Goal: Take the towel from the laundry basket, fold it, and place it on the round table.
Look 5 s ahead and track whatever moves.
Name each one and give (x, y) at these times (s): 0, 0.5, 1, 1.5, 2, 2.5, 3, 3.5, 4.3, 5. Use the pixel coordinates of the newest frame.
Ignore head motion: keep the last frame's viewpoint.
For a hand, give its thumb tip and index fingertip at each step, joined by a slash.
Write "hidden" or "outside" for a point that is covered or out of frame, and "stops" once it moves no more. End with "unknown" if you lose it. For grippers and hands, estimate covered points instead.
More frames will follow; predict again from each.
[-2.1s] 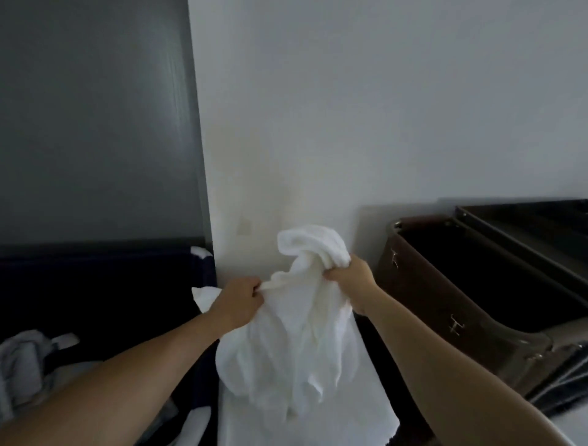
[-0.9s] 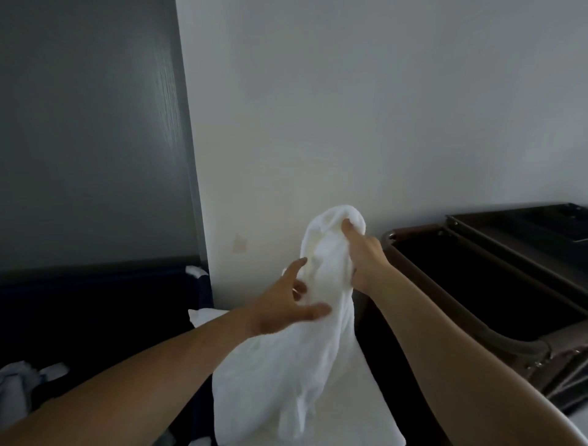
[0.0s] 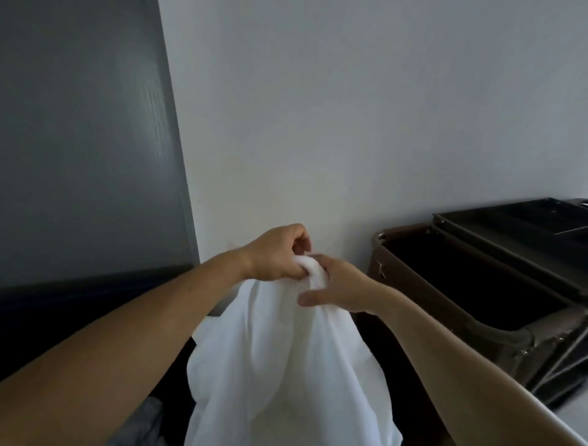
white towel: (294, 354) (305, 333) (284, 367) (272, 370) (289, 343) (289, 365) (291, 349) (284, 367) (286, 362) (279, 310)
left hand: (305, 271)/(309, 251) (257, 289)/(256, 291) (260, 294)/(258, 300) (257, 280)/(260, 290) (245, 267)/(238, 264) (281, 284)/(287, 282) (253, 262)/(258, 270) (272, 278)/(277, 293) (281, 283)/(280, 287) (274, 170)/(281, 174)
right hand: (295, 299)/(295, 271) (343, 244)/(346, 239) (281, 288)/(280, 267) (269, 323)/(282, 327) (329, 245)/(341, 266) (304, 282)/(295, 271) (327, 270)/(328, 272) (292, 295)/(288, 281) (284, 273)/(288, 271) (293, 255)/(298, 262)

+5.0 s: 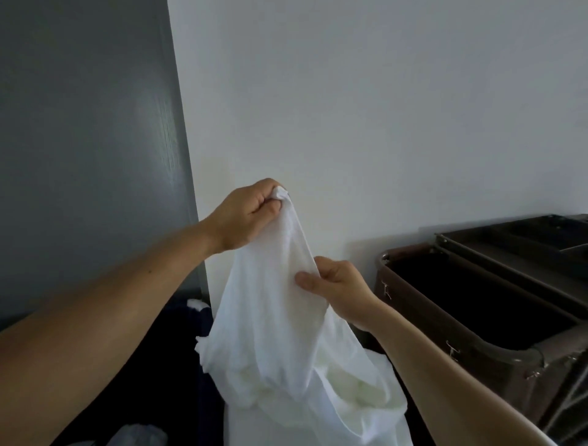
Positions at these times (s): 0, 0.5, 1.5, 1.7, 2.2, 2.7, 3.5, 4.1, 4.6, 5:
white towel: (285, 331) (290, 319) (296, 328) (284, 326) (280, 328) (280, 330) (301, 333) (305, 370) (301, 356) (308, 342)
left hand: (277, 199)/(284, 203) (242, 174)/(244, 182) (232, 182)/(235, 191) (245, 171)/(249, 182) (251, 165)/(249, 178) (250, 165)/(246, 179) (238, 189)/(235, 201) (307, 292)/(303, 296) (287, 266)/(274, 276) (300, 233)/(294, 237)
right hand: (296, 278)/(302, 284) (343, 285)/(349, 298) (369, 326)/(366, 332) (339, 350)/(344, 333) (312, 370)/(324, 369) (309, 375)/(319, 367) (391, 333)/(389, 336) (314, 291)/(311, 289) (344, 307)/(349, 315) (375, 301)/(383, 321)

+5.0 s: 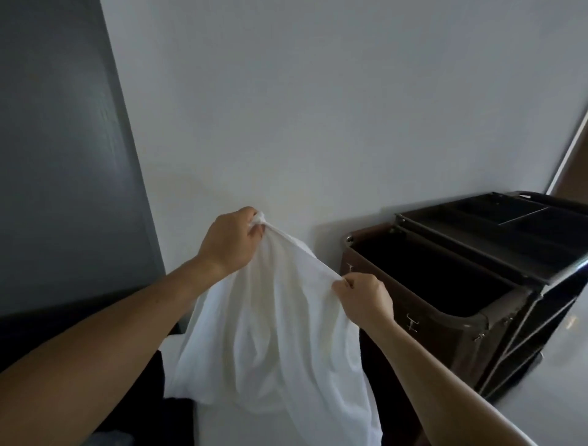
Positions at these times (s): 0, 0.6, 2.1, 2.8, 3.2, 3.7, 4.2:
white towel: (276, 331) (276, 344) (276, 351) (279, 347) (281, 355) (297, 377) (295, 393)
left hand: (263, 220)/(257, 224) (265, 232)/(259, 236) (224, 240)/(219, 245) (222, 244)/(216, 252) (215, 261)/(207, 272) (291, 283)/(289, 297) (291, 299)/(304, 315)
right hand: (341, 284)/(350, 302) (321, 311)/(315, 304) (364, 324)/(370, 314) (371, 313)/(377, 320) (397, 298)/(399, 297) (309, 288)/(314, 288) (299, 309)/(293, 316)

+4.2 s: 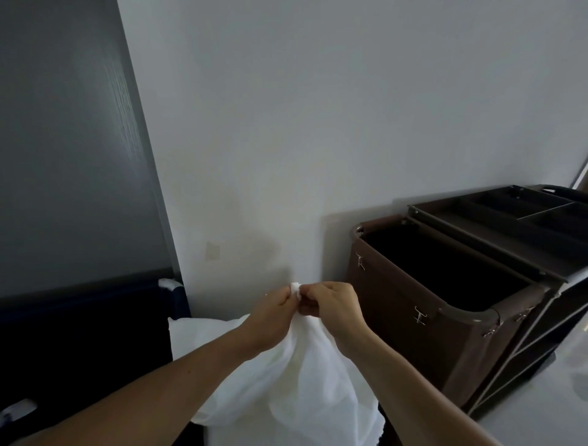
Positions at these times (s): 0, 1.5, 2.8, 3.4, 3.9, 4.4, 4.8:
white towel: (299, 377) (254, 313) (259, 136) (256, 183) (253, 222) (252, 220) (245, 124)
left hand: (298, 286)/(310, 303) (166, 216)/(179, 215) outside (123, 48)/(137, 62) (135, 109)/(140, 131) (157, 113)/(152, 130) outside
right hand: (305, 296)/(299, 302) (331, 283)/(330, 268) outside (368, 83)/(373, 95) (341, 166)/(346, 161) (328, 128)/(331, 125) outside

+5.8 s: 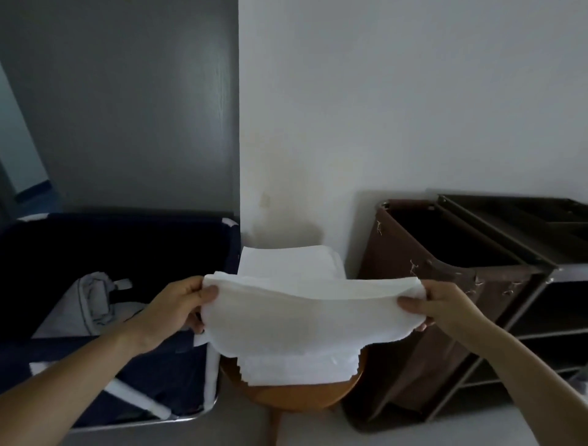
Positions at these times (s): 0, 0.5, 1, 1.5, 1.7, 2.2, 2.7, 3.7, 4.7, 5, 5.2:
white towel: (308, 317) (297, 300) (294, 303) (293, 310) (296, 307) (293, 300) (295, 296) (303, 204) (299, 301) stops
left hand: (217, 289)/(226, 291) (241, 241)/(243, 249) (250, 256)/(251, 263) (256, 269)/(243, 253) (275, 290)/(268, 273) (250, 323)/(241, 318) (249, 316)/(242, 331) (261, 189)/(262, 191) (252, 315)/(246, 324) (284, 307)/(270, 283) (280, 319)/(270, 298)
right hand: (399, 302)/(396, 296) (349, 243)/(352, 248) (333, 261)/(333, 265) (332, 259)/(338, 258) (328, 275)/(340, 273) (340, 310)/(352, 321) (342, 311)/(351, 314) (347, 192)/(350, 195) (350, 308)/(356, 319) (323, 294)/(333, 277) (316, 311)/(323, 295)

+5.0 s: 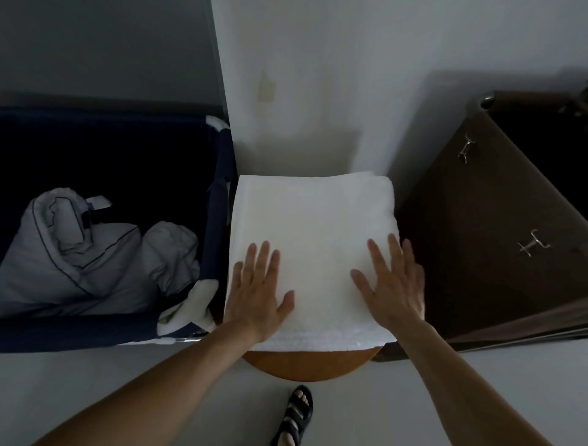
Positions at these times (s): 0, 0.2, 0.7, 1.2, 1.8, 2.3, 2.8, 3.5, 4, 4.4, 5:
white towel: (171, 256) (171, 256) (171, 256) (171, 256) (171, 256) (171, 256) (169, 249) (136, 218) (52, 113) (92, 51) (329, 187)
left hand: (292, 288)/(271, 247) (285, 300)/(272, 262) (292, 280)/(275, 245) (253, 228)/(234, 197) (113, 204)/(107, 193) (129, 234)/(123, 230) (159, 257)/(150, 254) (121, 194)/(128, 188) outside/(23, 12) outside (265, 29)/(266, 40)
right hand: (355, 270)/(375, 239) (342, 289)/(354, 257) (327, 279)/(339, 244) (288, 233)/(300, 201) (147, 205)/(164, 182) (144, 241)/(156, 223) (162, 257)/(170, 241) (137, 215)/(159, 178) (66, 106)/(84, 92) outside (346, 68)/(351, 93)

